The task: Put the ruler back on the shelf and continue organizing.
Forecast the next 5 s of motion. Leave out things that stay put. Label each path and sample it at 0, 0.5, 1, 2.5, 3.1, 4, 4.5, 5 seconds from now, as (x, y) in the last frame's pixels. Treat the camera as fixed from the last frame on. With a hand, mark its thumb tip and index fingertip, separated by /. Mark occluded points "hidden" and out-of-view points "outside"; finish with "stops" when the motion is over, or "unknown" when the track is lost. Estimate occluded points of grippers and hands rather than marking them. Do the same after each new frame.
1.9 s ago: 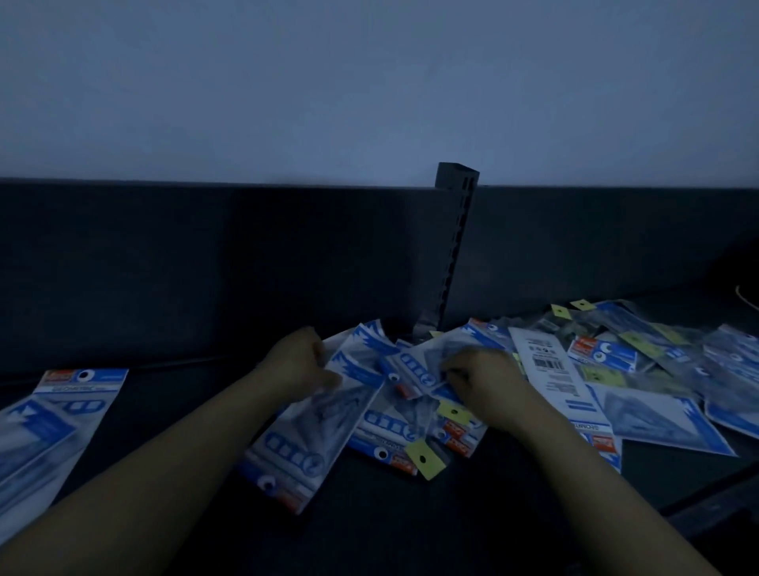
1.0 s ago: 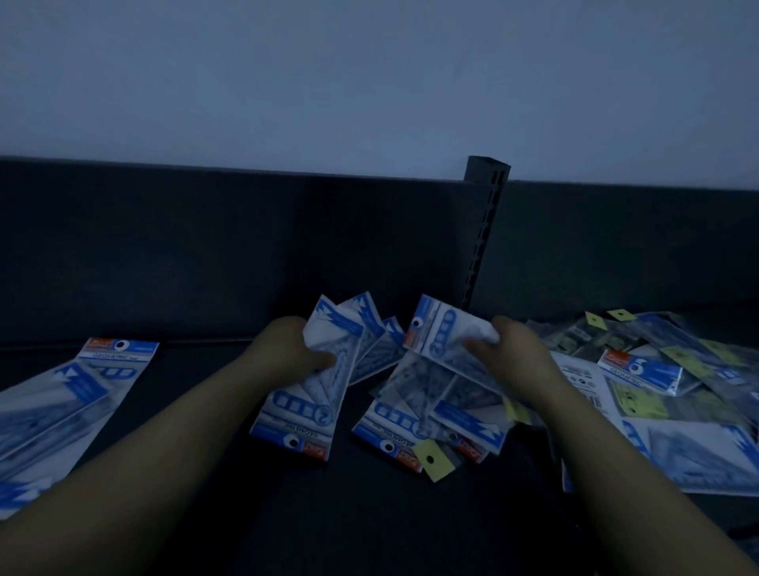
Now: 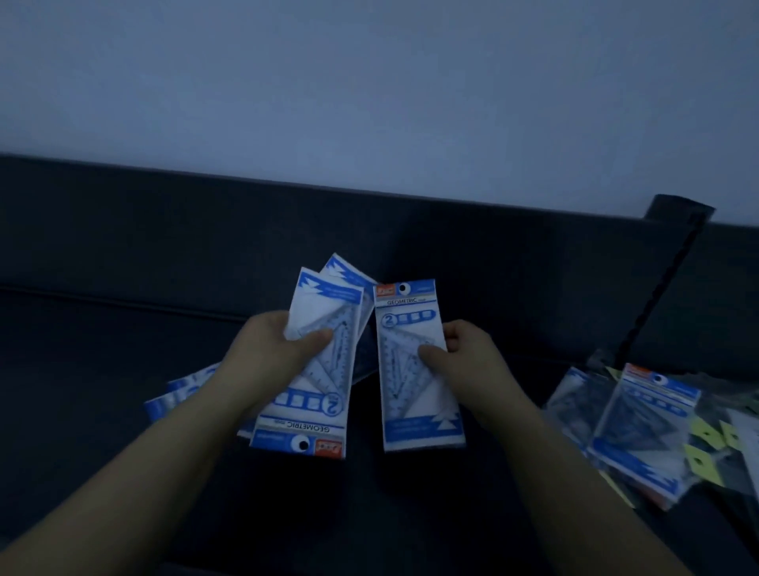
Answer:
bunch of blue set-square packs: (315, 360) (249, 404) (257, 388) stops
blue set-square pack: (416, 366) (335, 411) stops
bunch of clear sleeved rulers: hidden hidden hidden (611, 409) (576, 393) (642, 369) (665, 387) (631, 385)
blue set-square pack: (575, 410) (575, 410) (575, 410) (635, 468) (657, 479) (718, 494) (730, 468) (730, 468)
left hand: (332, 329)/(326, 336) (255, 373)/(226, 372) (410, 381)/(392, 361) (609, 440)/(559, 423) (577, 429)/(542, 416) (629, 392)/(605, 386) (653, 422)/(619, 408) (626, 407)/(612, 413)
right hand: (419, 343)/(425, 338) (340, 387)/(354, 370) (469, 406)/(486, 367) (728, 461)/(686, 443) (656, 456)/(649, 465) (727, 451)/(714, 452) (733, 449)/(724, 463) (737, 438)/(754, 454)

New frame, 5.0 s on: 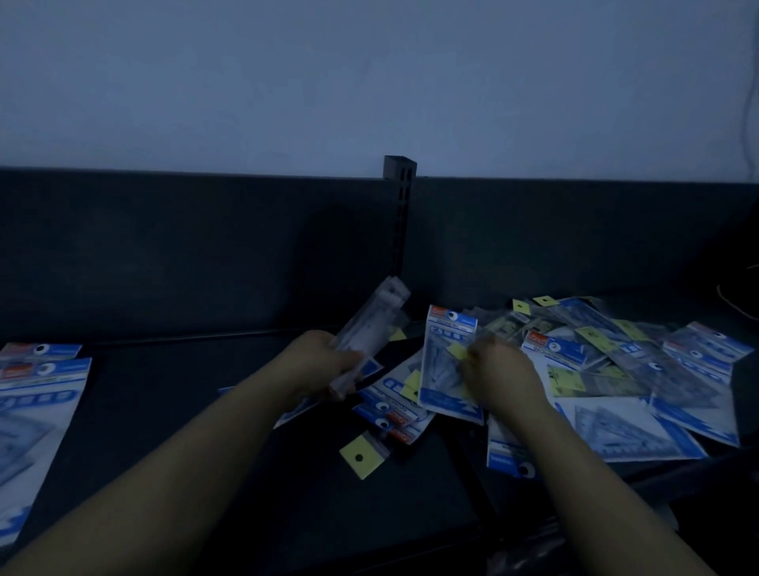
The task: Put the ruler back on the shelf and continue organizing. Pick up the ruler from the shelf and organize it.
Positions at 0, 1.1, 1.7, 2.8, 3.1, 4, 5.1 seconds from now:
bunch of clear sleeved rulers: (368, 333) (336, 355) (317, 355) outside hidden outside hidden
clear ruler with yellow tag: (445, 362) (395, 379) (395, 374) outside outside outside hidden
left hand: (361, 354)/(357, 363) (319, 366)/(324, 379) (307, 367)/(311, 380) outside unknown
right hand: (461, 358)/(475, 367) (400, 364)/(407, 337) (385, 356)/(398, 337) outside outside outside outside

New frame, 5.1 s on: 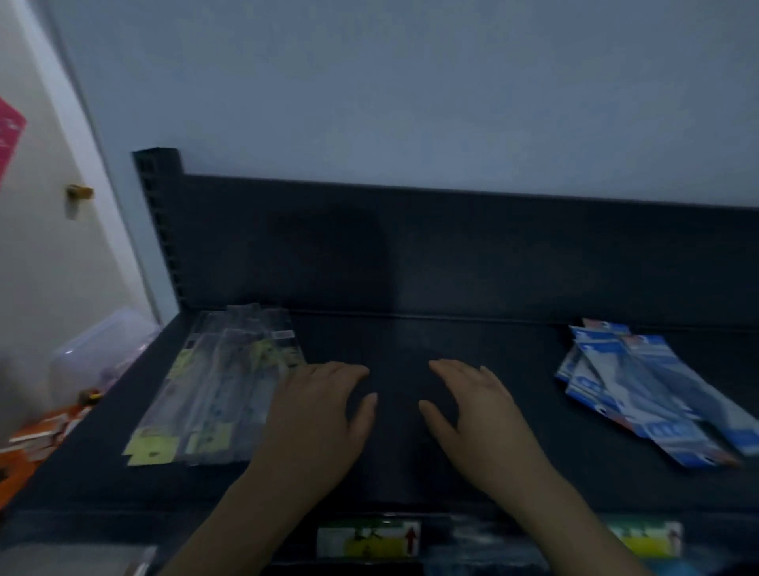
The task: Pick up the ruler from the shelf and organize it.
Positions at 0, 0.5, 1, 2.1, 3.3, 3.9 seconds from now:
blue set-square pack: outside outside outside outside (677, 365) (675, 392)
blue set-square pack: outside outside outside outside (724, 354) (732, 389)
left hand: (381, 391)/(370, 377) (744, 450)/(697, 430) outside outside (658, 346)/(650, 334) (734, 346)/(698, 318)
right hand: (419, 395)/(425, 347) outside outside outside (734, 372)/(736, 342) outside

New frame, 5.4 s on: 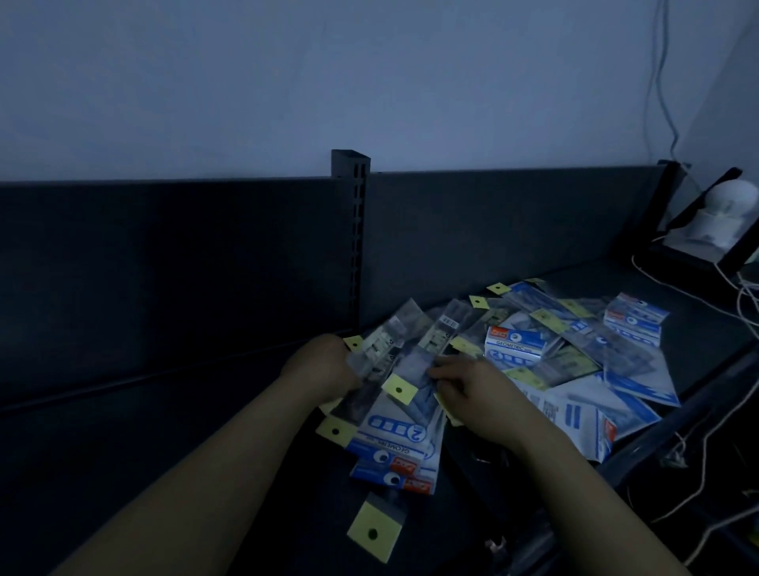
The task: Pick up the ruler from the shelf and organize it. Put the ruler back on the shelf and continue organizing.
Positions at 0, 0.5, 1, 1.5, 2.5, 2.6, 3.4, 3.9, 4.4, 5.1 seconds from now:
bunch of yellow-tagged rulers: (374, 362) (368, 379) (373, 382) (334, 362) (206, 452) (201, 456) outside hidden hidden hidden
pair of yellow-tagged rulers: (429, 348) (436, 346) (433, 348) (424, 349) (377, 342) (373, 329) (56, 394) hidden hidden hidden
left hand: (366, 373)/(349, 377) (410, 336)/(382, 333) (420, 346)/(398, 337) (356, 340)/(358, 336) (249, 388)/(251, 380) (238, 385)/(240, 379) outside unknown
right hand: (442, 377)/(427, 374) (447, 362)/(431, 353) (447, 361)/(430, 357) (427, 353)/(415, 343) (378, 348)/(369, 342) (368, 334)/(369, 334) (10, 364)/(38, 363) unknown

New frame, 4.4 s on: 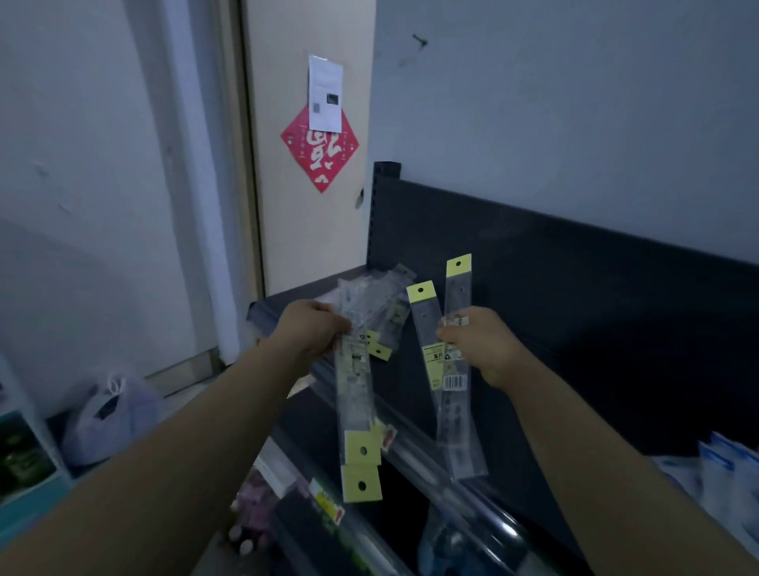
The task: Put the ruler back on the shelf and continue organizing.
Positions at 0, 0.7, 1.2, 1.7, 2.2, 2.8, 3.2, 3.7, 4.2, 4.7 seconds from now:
bunch of yellow-tagged rulers: (356, 392) (358, 320) (361, 321) (361, 321) hidden hidden hidden hidden hidden hidden
pair of yellow-tagged rulers: (451, 362) (402, 320) (400, 326) (400, 326) hidden hidden hidden hidden hidden hidden
left hand: (350, 329)/(346, 328) (368, 287)/(364, 279) (389, 286)/(399, 276) (491, 369)/(509, 356) outside outside unknown
right hand: (438, 337)/(436, 334) (404, 298)/(417, 298) (412, 301)/(441, 289) (533, 413)/(568, 395) outside unknown

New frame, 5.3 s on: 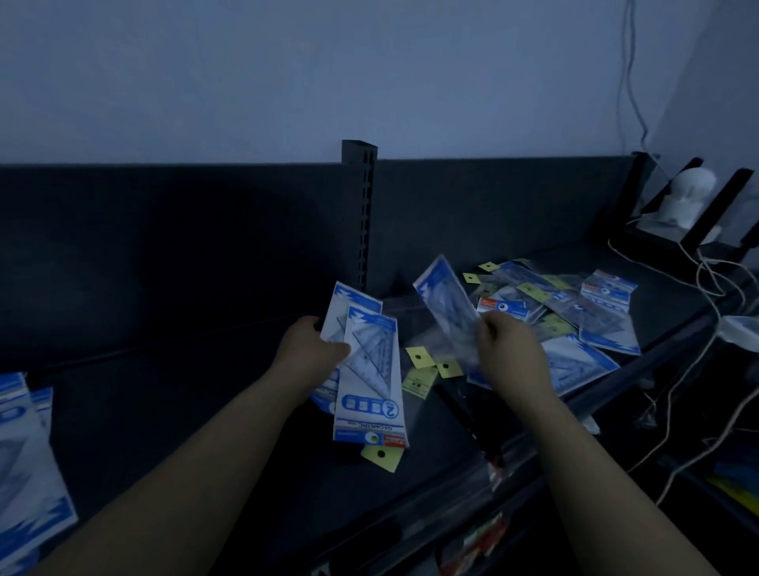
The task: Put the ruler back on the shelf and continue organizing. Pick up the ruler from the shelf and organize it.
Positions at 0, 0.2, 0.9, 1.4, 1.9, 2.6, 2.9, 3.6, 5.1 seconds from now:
blue set-square pack: (342, 338) (334, 325) (1, 390) outside outside hidden hidden hidden hidden
blue set-square pack: (370, 376) (368, 359) (57, 443) outside outside hidden hidden hidden hidden
blue set-square pack with barcode back: (457, 315) (419, 323) (173, 386) (67, 436) (63, 445) stops
pair of clear sleeved rulers: hidden hidden (403, 406) (403, 406) (403, 406) (403, 406) (399, 399) (399, 340) (329, 301)
clear rulers with yellow tag: hidden hidden hidden hidden (457, 346) (457, 346) (457, 346) (464, 356) (414, 267)
left hand: (352, 345)/(338, 326) (343, 326)/(340, 317) (31, 371)/(26, 364) outside (110, 379)/(111, 354) (412, 369)/(390, 339) (430, 380)/(398, 334) (394, 338)/(394, 332) (322, 305)/(323, 298)
right hand: (483, 321)/(483, 346) (447, 318)/(441, 328) (174, 368)/(172, 352) (52, 433)/(63, 409) (166, 395)/(187, 344) (483, 356)/(477, 367) (476, 371)/(475, 346) (470, 357)/(457, 333) (414, 282)/(416, 286)

